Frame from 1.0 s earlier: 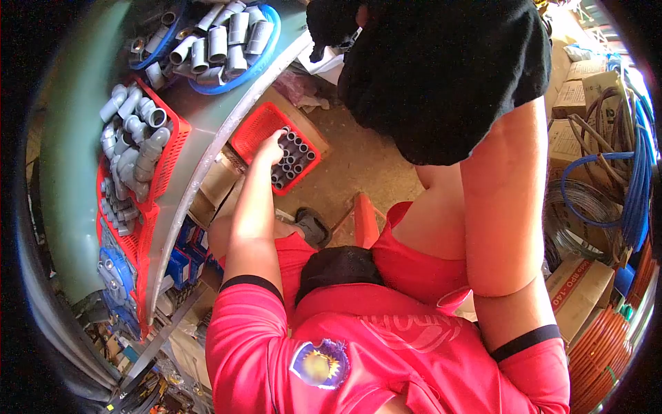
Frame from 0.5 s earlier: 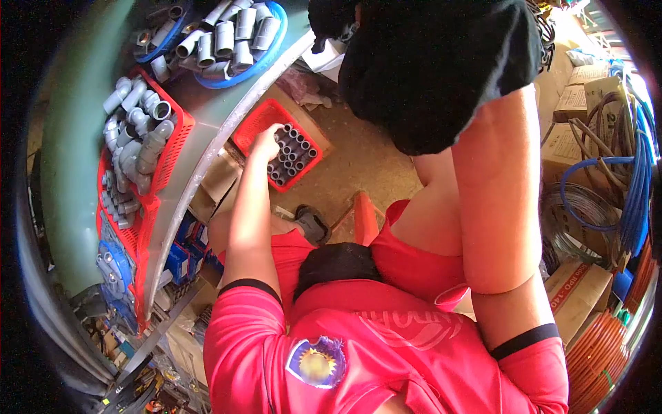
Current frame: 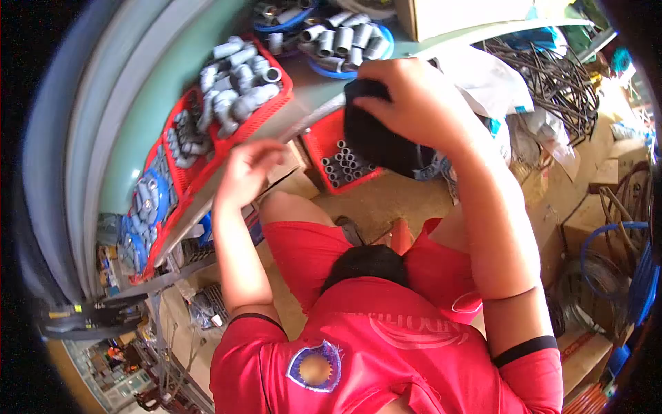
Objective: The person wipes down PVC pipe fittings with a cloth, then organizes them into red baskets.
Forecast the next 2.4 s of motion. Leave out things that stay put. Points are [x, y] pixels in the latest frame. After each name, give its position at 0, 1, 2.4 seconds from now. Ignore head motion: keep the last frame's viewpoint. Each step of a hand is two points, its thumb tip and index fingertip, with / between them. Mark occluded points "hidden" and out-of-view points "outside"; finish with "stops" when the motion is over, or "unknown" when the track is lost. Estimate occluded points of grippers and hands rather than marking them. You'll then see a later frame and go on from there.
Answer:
black cloth: [383, 132] [394, 47] [385, 98]
small gray PVC fitting: hidden [196, 148] [350, 133]
left hand: [277, 155]/[282, 149] [202, 150]/[193, 147] [364, 146]/[340, 111]
right hand: [364, 99]/[364, 79] [470, 11]/outside [429, 35]/[385, 35]

